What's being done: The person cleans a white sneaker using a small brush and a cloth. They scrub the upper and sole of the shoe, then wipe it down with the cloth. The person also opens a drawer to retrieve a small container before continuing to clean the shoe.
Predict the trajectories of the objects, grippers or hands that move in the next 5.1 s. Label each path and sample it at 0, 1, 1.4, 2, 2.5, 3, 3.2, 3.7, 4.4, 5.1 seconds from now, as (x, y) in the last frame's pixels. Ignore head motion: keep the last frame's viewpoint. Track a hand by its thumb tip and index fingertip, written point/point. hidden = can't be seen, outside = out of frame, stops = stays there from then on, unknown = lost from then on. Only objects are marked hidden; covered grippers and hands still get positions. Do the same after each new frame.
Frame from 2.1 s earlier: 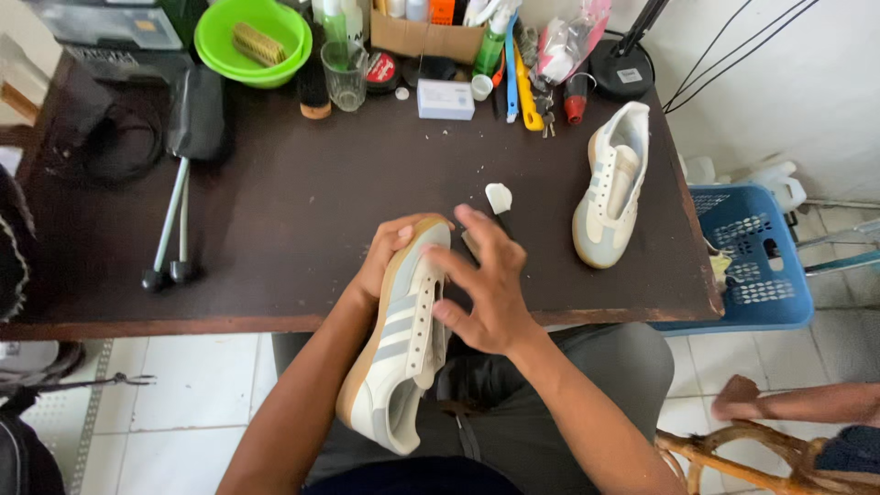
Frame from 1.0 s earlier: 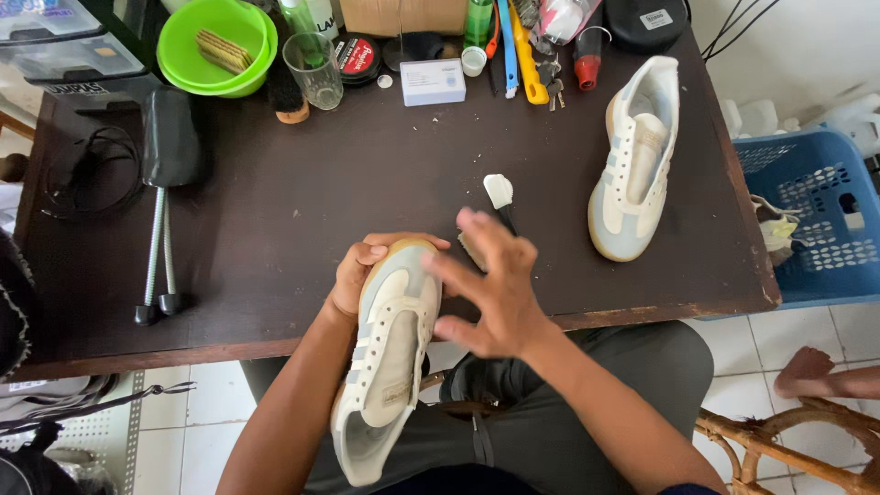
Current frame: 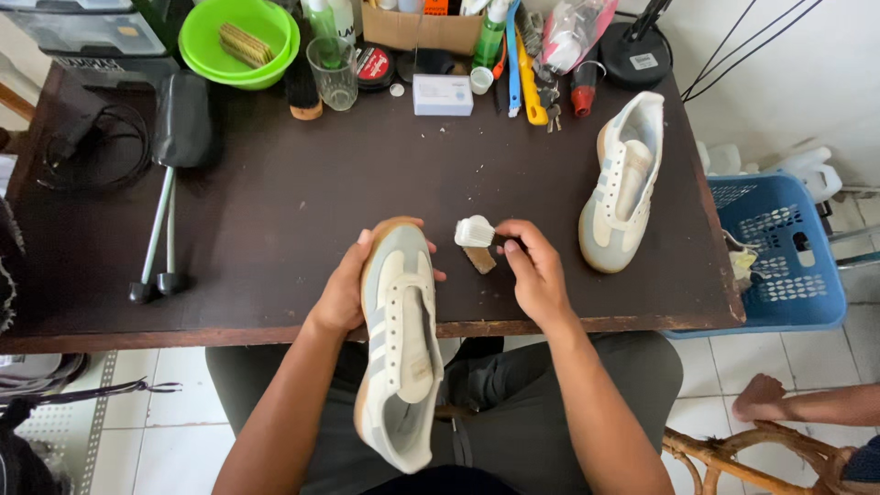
white sneaker with grey stripes: (399, 344) (388, 365) (395, 358) (395, 360) (396, 358) (393, 368) (393, 373) (395, 367) (412, 366) (418, 365)
small white brush with black handle: (481, 234) (437, 288) (453, 239) (456, 235) (442, 250) (428, 275) (445, 241) (460, 236) (487, 235) (465, 241)
left hand: (368, 235)/(424, 221) (405, 256)/(453, 246) (408, 249)/(454, 249) (412, 251)/(456, 256) (412, 244)/(453, 250) (420, 252)/(452, 270) (421, 256)/(454, 273) (415, 258)/(452, 262) (402, 257)/(446, 248) (403, 248)/(435, 250)
right hand: (509, 241)/(496, 233) (435, 237)/(464, 266) (475, 196)/(489, 233) (486, 190)/(497, 235) (464, 206)/(475, 247) (433, 223)/(454, 257) (471, 196)/(475, 236) (497, 203)/(497, 245) (495, 258)/(478, 266) (479, 254)/(460, 260)

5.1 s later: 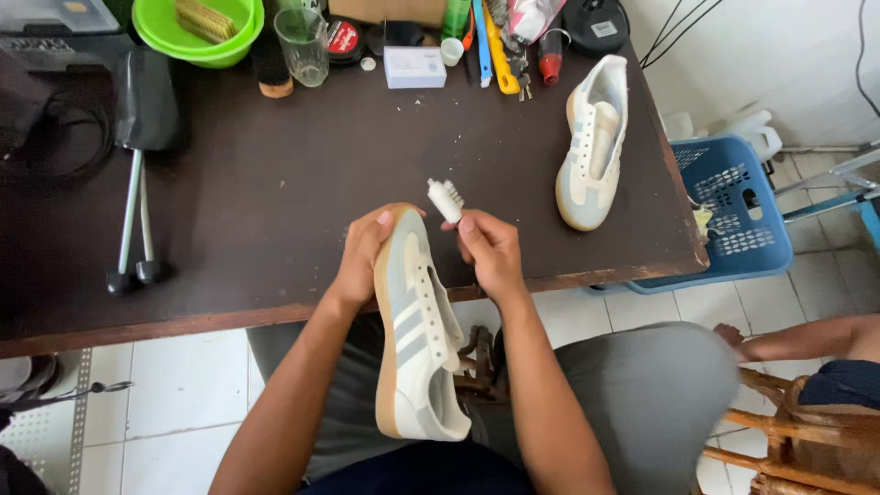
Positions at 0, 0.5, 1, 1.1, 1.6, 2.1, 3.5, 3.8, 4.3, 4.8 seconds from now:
white sneaker with grey stripes: (415, 327) (400, 311) (411, 300) (405, 301) (392, 307) (394, 308) stops
small white brush with black handle: (450, 206) (475, 204) (451, 213) (456, 205) (416, 249) (460, 169) (432, 232) (446, 220) (470, 187) (435, 239)
left hand: (392, 213)/(422, 215) (408, 193)/(416, 213) (411, 213)/(429, 166) (404, 212)/(426, 162) (407, 207)/(434, 209) (411, 209)/(440, 187) (410, 213)/(438, 188) (409, 214)/(437, 186) (413, 215)/(439, 183) (408, 218)/(435, 189)
right hand: (465, 216)/(447, 225) (494, 218)/(473, 225) (427, 277)/(449, 239) (465, 239)/(463, 220) (422, 230)/(428, 228) (475, 143)/(491, 149) (442, 199)/(451, 208) (457, 184)/(467, 198) (485, 160)/(499, 172) (445, 210)/(462, 220)

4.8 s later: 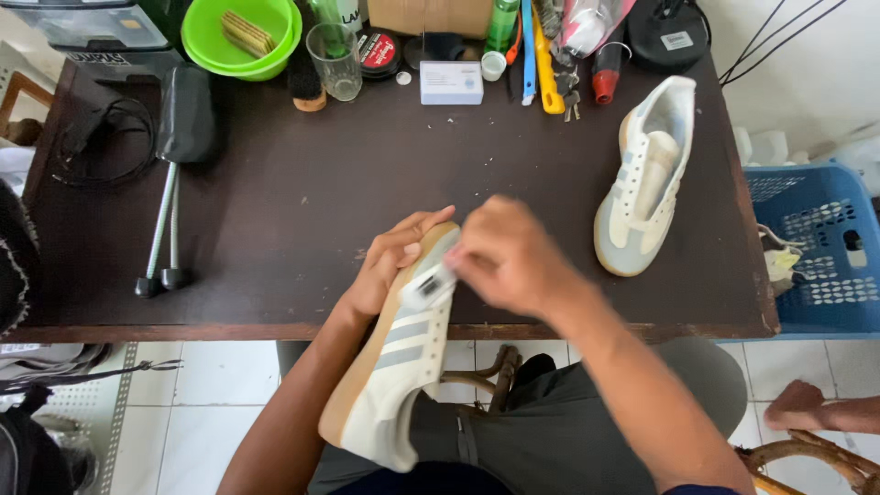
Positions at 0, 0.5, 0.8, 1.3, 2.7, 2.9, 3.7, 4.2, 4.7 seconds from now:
white sneaker with grey stripes: (396, 349) (394, 349) (395, 350) (393, 349) (385, 352) (382, 353) (382, 358) (400, 332) (417, 267)
small white brush with black handle: (435, 282) (467, 235) (463, 233) (451, 242) (443, 260) (464, 232) (468, 202) (496, 198) (543, 185)
left hand: (414, 252)/(449, 220) (418, 253)/(452, 222) (417, 249)/(452, 218) (408, 245)/(443, 237) (416, 233)/(460, 233) (417, 232)/(458, 236) (425, 235)/(461, 243) (382, 220)/(422, 198) (283, 199)/(367, 167)
right hand: (447, 252)/(467, 263) (471, 211)/(491, 224) (479, 204)/(500, 212) (462, 213)/(480, 228) (445, 230)/(463, 245) (478, 205)/(485, 221) (490, 182)/(507, 196) (546, 197)/(490, 218) (465, 277)/(504, 225)

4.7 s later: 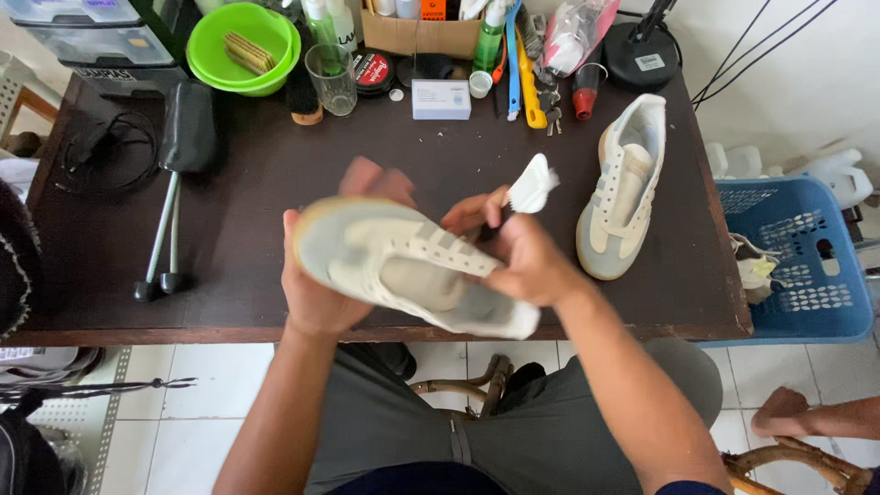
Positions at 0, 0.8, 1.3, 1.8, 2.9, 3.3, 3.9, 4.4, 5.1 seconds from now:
white sneaker with grey stripes: (410, 268) (440, 266) (431, 258) (434, 258) (434, 250) (422, 244) (433, 251) (423, 255) (433, 213)
small white brush with black handle: (527, 193) (426, 242) (390, 297) (406, 268) (449, 203) (388, 292) (386, 303) (443, 201) (433, 259)
left hand: (285, 203)/(365, 175) (383, 231)/(437, 272) (394, 229)/(429, 275) (401, 236)/(426, 270) (403, 234)/(425, 267) (392, 229)/(421, 267) (405, 240)/(434, 261) (393, 242)/(418, 260) (378, 229)/(425, 248)
right hand: (455, 278)/(491, 230) (430, 223)/(455, 211) (389, 271)/(415, 271) (421, 252)/(430, 255) (462, 185)/(484, 186) (403, 259)/(427, 264) (400, 276)/(421, 272) (450, 196)/(473, 208) (453, 238)/(468, 250)

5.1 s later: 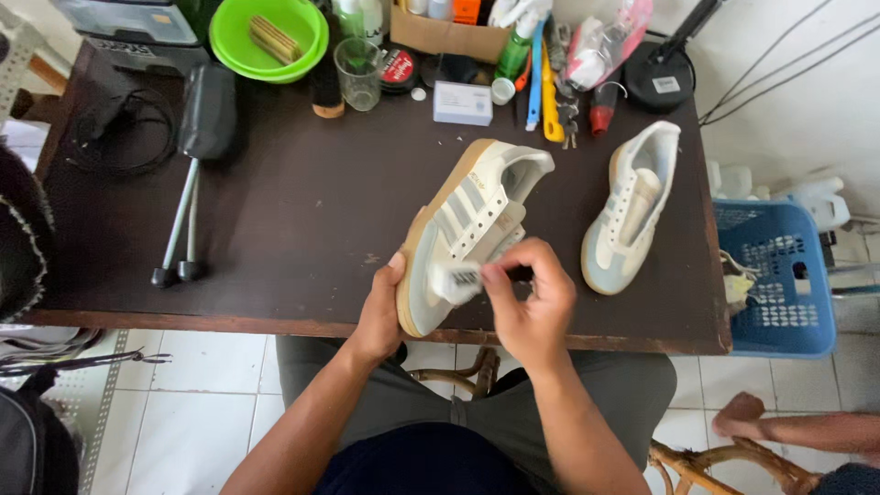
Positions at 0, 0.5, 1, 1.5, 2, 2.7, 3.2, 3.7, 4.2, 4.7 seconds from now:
white sneaker with grey stripes: (463, 231) (449, 218) (457, 231) (454, 222) (458, 233) (468, 252) (474, 254) (434, 247) (428, 243) (426, 244)
small white brush with black handle: (465, 279) (451, 312) (450, 350) (443, 283) (448, 287) (467, 261) (455, 320) (436, 374) (411, 344) (420, 301)
left hand: (410, 243)/(451, 262) (386, 235)/(429, 224) (397, 264)/(412, 207) (389, 269)/(401, 207) (393, 276)/(405, 218) (407, 293)/(427, 235) (408, 295)/(426, 235) (369, 266)/(417, 248) (359, 267)/(431, 275) (360, 258)/(400, 249)
right hand: (486, 262)/(497, 272) (472, 290)/(491, 307) (459, 327)/(487, 332) (481, 310)/(470, 321) (487, 317)/(478, 336) (512, 271)/(506, 300) (511, 317)/(496, 333) (478, 365)/(469, 380) (448, 349)/(454, 360) (458, 326)/(448, 341)

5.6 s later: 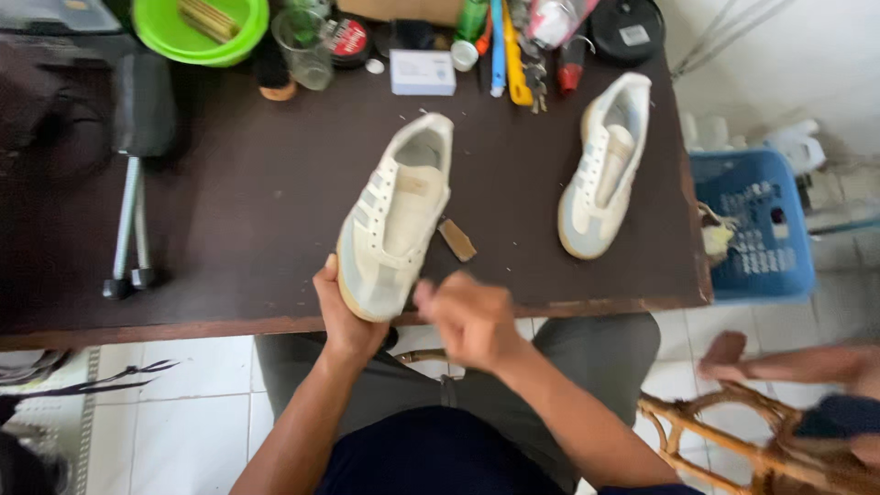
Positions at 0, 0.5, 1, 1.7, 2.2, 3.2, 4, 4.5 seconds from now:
white sneaker with grey stripes: (396, 217) (389, 176) (389, 139) (309, 89) (327, 96) (352, 197) (329, 316) (343, 316)
white sneaker with grey stripes: (604, 168) (601, 165) (517, 151) (414, 94) (441, 107) (531, 163) stops
small white brush with black handle: (392, 282) (673, 184) (570, 169) (513, 85) (537, 110) (411, 160) (400, 217) (420, 222)
left hand: (333, 251)/(364, 240) (329, 202)/(372, 179) (329, 187)/(379, 157) (243, 163)/(297, 120) (271, 187)/(306, 140) (245, 182)/(334, 175) (323, 229)/(348, 173) (345, 225)/(378, 165)
right hand: (422, 300)/(432, 326) (608, 184)/(633, 209) (520, 185)/(528, 183) (499, 134)/(455, 126) (514, 146)/(486, 143) (361, 221)/(427, 190) (424, 203)/(408, 208) (444, 203)/(431, 214)

